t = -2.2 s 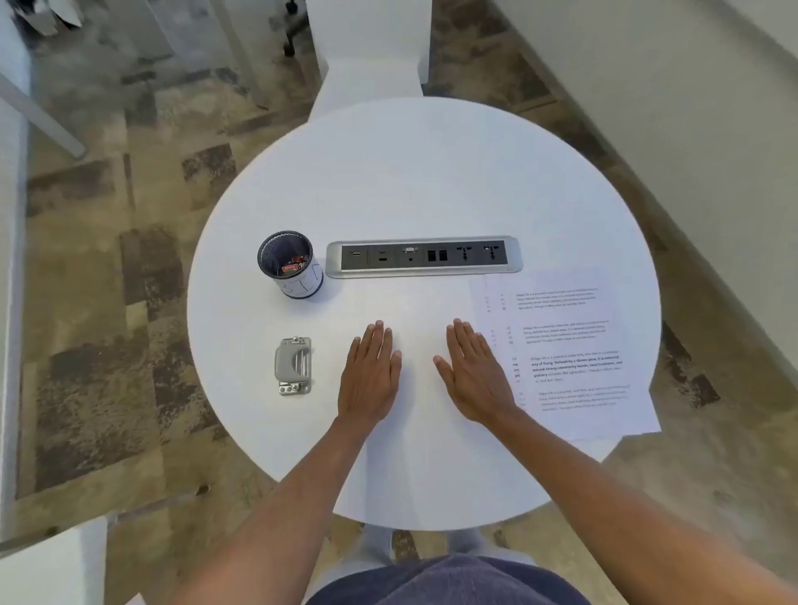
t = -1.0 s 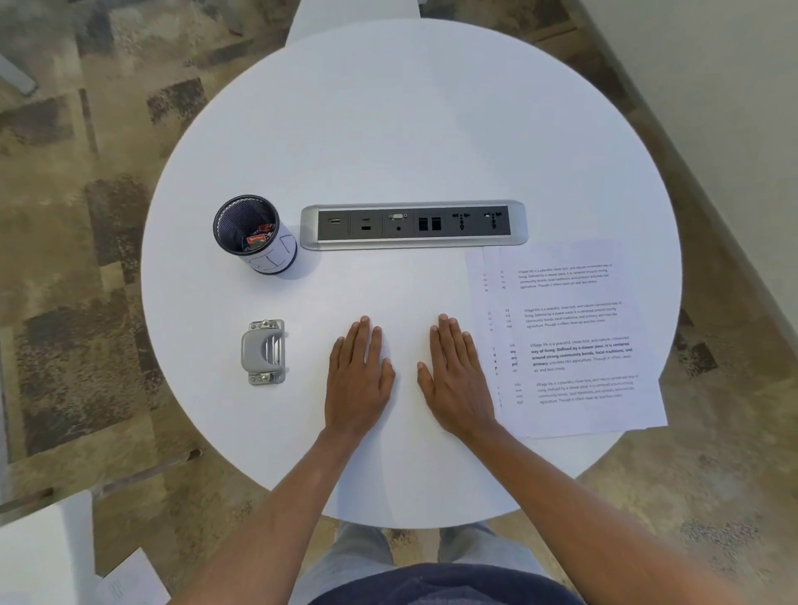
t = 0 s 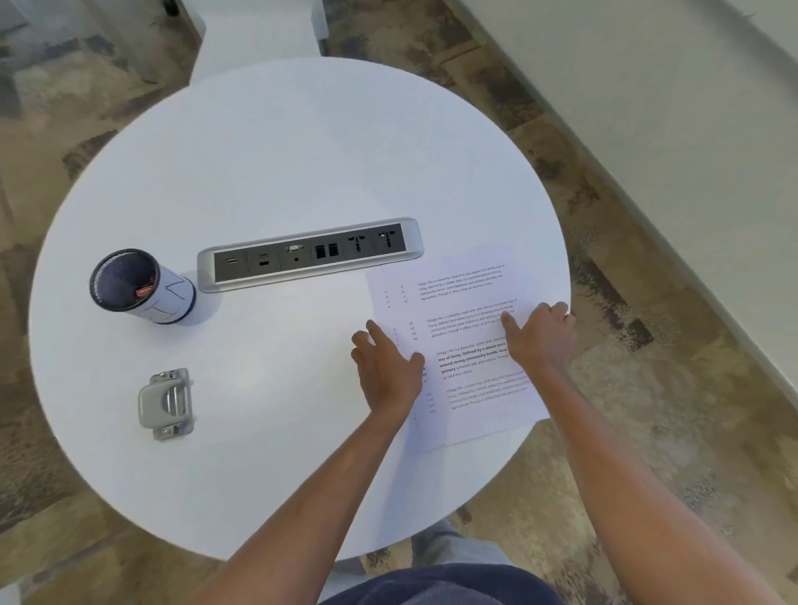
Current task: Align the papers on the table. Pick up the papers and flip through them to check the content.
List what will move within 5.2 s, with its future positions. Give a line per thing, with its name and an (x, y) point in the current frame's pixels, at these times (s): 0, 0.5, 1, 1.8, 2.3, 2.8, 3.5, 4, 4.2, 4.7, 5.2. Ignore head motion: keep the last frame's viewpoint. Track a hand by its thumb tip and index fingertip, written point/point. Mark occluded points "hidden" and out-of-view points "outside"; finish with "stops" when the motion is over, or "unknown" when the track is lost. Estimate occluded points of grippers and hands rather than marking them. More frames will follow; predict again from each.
stack of printed white papers: (464, 342) (463, 343) (445, 348) (442, 349) (444, 347) (444, 330) (438, 269) (441, 265) (443, 268) (447, 229) (430, 293)
left hand: (414, 355)/(370, 326) (418, 356)/(373, 329) (414, 361)/(385, 339) (401, 360)/(366, 313) (403, 360)/(365, 316) (395, 332)/(372, 330) (388, 285)/(382, 265) (399, 295)/(395, 279) (399, 295)/(394, 282) (381, 254)/(382, 236) (377, 263)/(383, 270)
right hand: (507, 314)/(540, 321) (498, 313)/(538, 317) (482, 309)/(509, 332) (470, 303)/(506, 333) (474, 302)/(456, 315) (479, 319)/(469, 308) (481, 281)/(474, 246) (471, 289)/(470, 258) (470, 291)/(468, 262) (464, 287)/(463, 256) (509, 267)/(514, 209)

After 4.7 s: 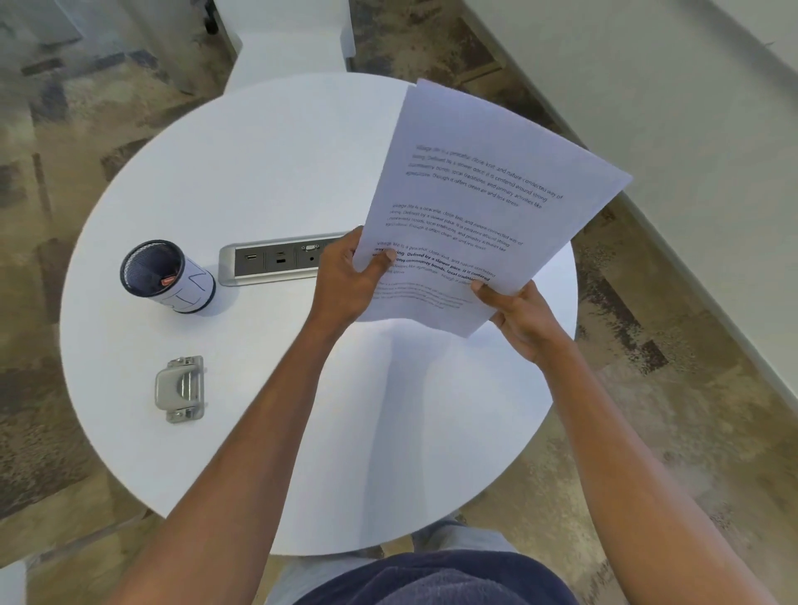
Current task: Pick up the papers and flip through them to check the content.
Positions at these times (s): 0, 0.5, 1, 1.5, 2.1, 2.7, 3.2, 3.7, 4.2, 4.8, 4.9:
stack of printed white papers: (455, 231) (436, 290) (441, 274) (434, 293) (432, 288) (424, 273) (422, 280) (447, 248) (450, 269) (447, 219) (434, 223)
left hand: (392, 252)/(393, 235) (388, 261)/(393, 268) (337, 300)/(345, 275) (368, 314)/(363, 292) (368, 309)/(360, 288) (356, 261)/(335, 278) (381, 236)/(374, 236) (400, 282)/(404, 252) (403, 288)/(405, 272) (392, 225)/(378, 237) (397, 227)/(384, 238)
right hand: (470, 289)/(470, 259) (513, 270)/(521, 216) (517, 277)/(510, 253) (498, 310)/(498, 286) (493, 306)/(492, 280) (501, 292)/(528, 259) (478, 271)/(481, 276) (491, 259)/(484, 249) (488, 288)/(483, 271) (554, 234)/(596, 198) (549, 235)/(611, 170)

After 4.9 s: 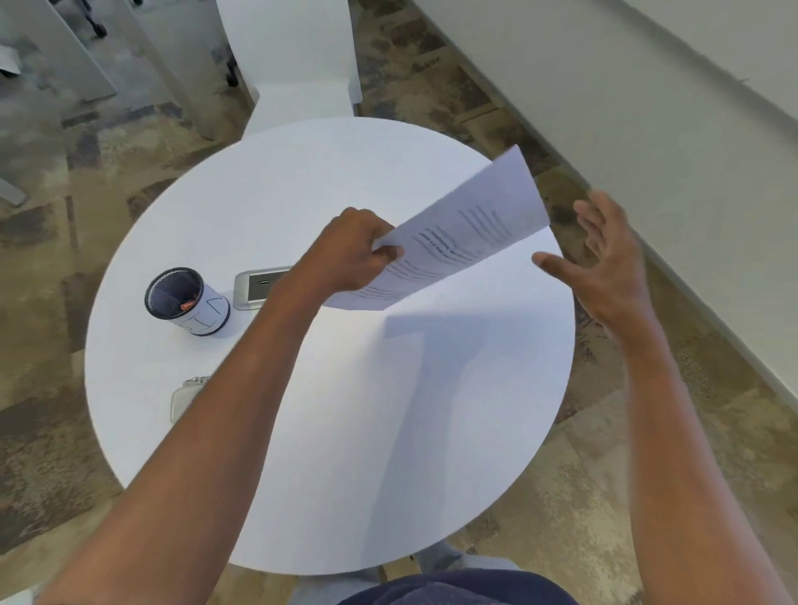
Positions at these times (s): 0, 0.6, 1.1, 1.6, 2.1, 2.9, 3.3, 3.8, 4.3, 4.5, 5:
stack of printed white papers: (430, 246) (443, 297) (446, 292) (451, 300) (447, 311) (429, 288) (386, 339) (342, 384) (349, 392) (347, 398) (360, 389)
gray metal hole punch: (186, 398) (186, 398) (186, 398) (186, 398) (186, 398) (186, 398) (186, 398) (186, 398) (186, 398) (174, 413) (200, 406)
left hand: (396, 250)/(385, 261) (411, 284)/(415, 292) (349, 292)/(354, 267) (373, 316)/(372, 296) (372, 323)/(371, 309) (346, 282)/(346, 287) (315, 306)/(305, 311) (272, 339)/(275, 341) (166, 383)/(165, 409) (181, 391)/(166, 414) (208, 392)/(180, 411)
right hand: (535, 255)/(588, 196) (506, 300)/(500, 288) (526, 282)/(515, 273) (519, 304)/(514, 290) (511, 314)/(509, 296) (507, 298)/(508, 275) (427, 298)/(418, 273) (368, 347)/(365, 350) (375, 386)/(374, 377) (372, 391)/(371, 382) (384, 389)/(382, 379)

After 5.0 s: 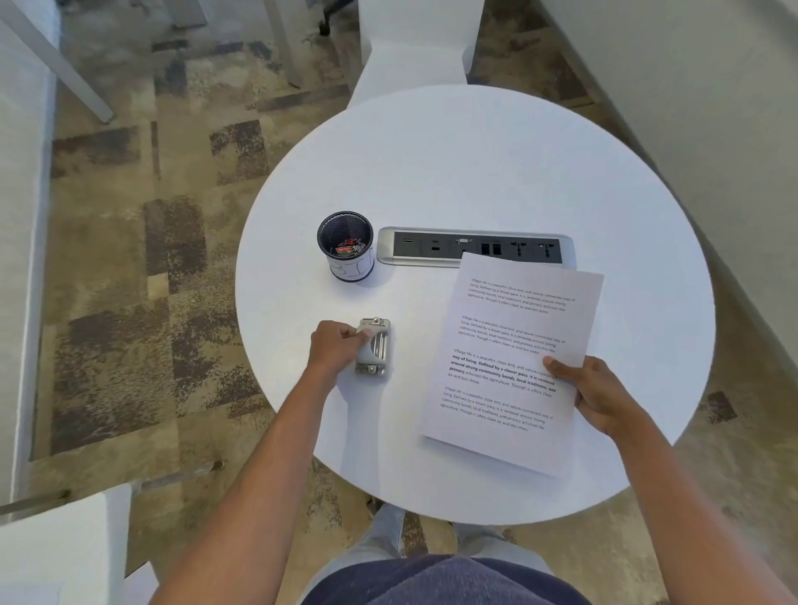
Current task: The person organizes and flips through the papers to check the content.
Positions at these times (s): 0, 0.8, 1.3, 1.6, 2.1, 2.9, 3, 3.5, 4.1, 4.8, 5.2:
stack of printed white papers: (514, 359) (510, 367) (492, 364) (489, 361) (480, 360) stops
gray metal hole punch: (370, 347) (420, 347) stops
left hand: (368, 335)/(350, 348) (417, 332)/(408, 340) (416, 341)/(402, 342) (415, 343)/(402, 344) (415, 343)/(403, 343) (416, 343)/(405, 343) (416, 343)/(405, 343) (416, 343)/(403, 342) (413, 343)/(383, 350) (413, 342)/(390, 350) (410, 342)/(407, 347)
right hand: (545, 363)/(536, 354) (541, 365)/(533, 357) (520, 362)/(514, 354) (517, 360)/(510, 352) (507, 360)/(501, 350) (509, 355)/(502, 348) stops

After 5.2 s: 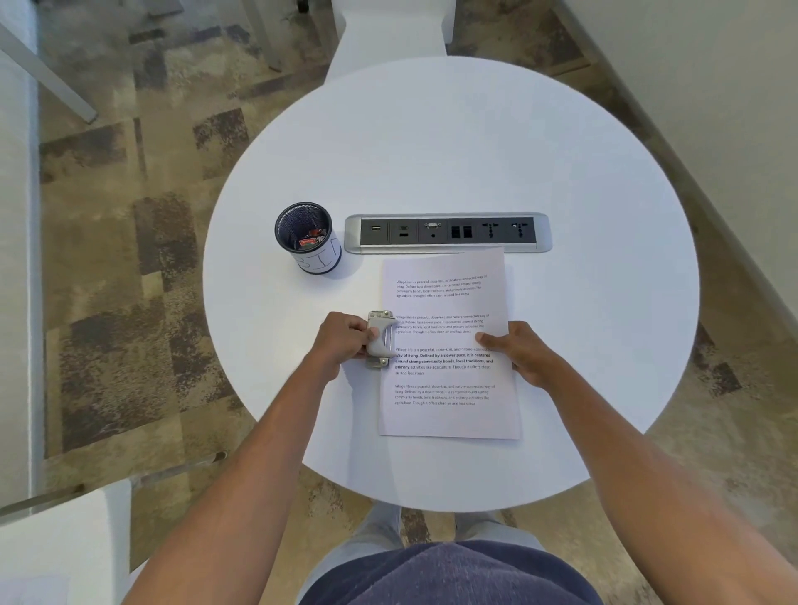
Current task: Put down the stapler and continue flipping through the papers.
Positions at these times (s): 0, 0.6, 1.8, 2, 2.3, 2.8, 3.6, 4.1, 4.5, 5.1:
stack of printed white papers: (448, 342) (448, 342) (480, 329) (512, 315) (522, 300) (506, 260) (497, 292) (494, 296) (514, 269) (498, 275)
gray metal hole punch: (379, 339) (335, 333) (316, 336) (316, 337) (328, 343) stops
left hand: (375, 334)/(372, 339) (329, 329)/(326, 335) (316, 328)/(312, 336) (317, 327)/(311, 332) (310, 280)/(311, 292) (443, 250)/(449, 237) (440, 283)/(443, 266) (438, 290)/(440, 273) (462, 245)/(470, 245) (482, 249)/(465, 226)
right hand: (474, 339)/(470, 332) (476, 339)/(472, 331) (512, 328)/(502, 318) (545, 318)/(534, 306) (559, 310)/(545, 295) (558, 274)/(545, 252) (542, 299)/(538, 280) (538, 305)/(532, 290) (565, 281)/(573, 254) (586, 271)/(585, 277)

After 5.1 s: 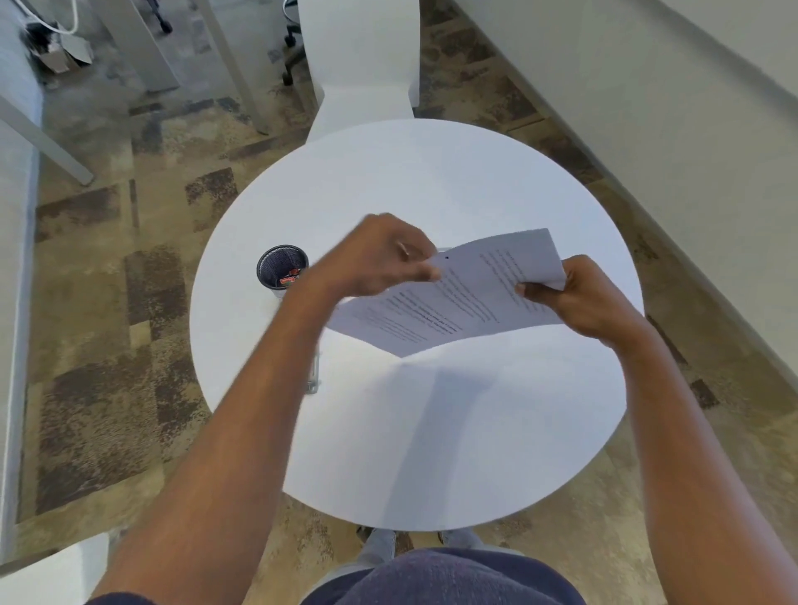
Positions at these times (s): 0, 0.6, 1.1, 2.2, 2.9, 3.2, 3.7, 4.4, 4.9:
stack of printed white papers: (446, 296) (454, 299) (445, 318) (471, 264) (464, 283) (451, 305) (450, 284) (489, 274) (463, 308)
left hand: (426, 272)/(414, 255) (385, 314)/(382, 294) (377, 328)/(374, 310) (431, 209)/(422, 218) (407, 298)/(413, 281) (400, 309)/(400, 302) (406, 269)/(406, 279) (389, 278)/(398, 246) (391, 318)/(393, 297)
right hand: (521, 288)/(522, 294) (513, 315)/(515, 297) (503, 331)/(505, 310) (532, 298)/(535, 254) (491, 308)/(489, 285) (476, 326)/(473, 308) (516, 283)/(553, 247) (560, 281)/(560, 260) (526, 317)/(528, 297)

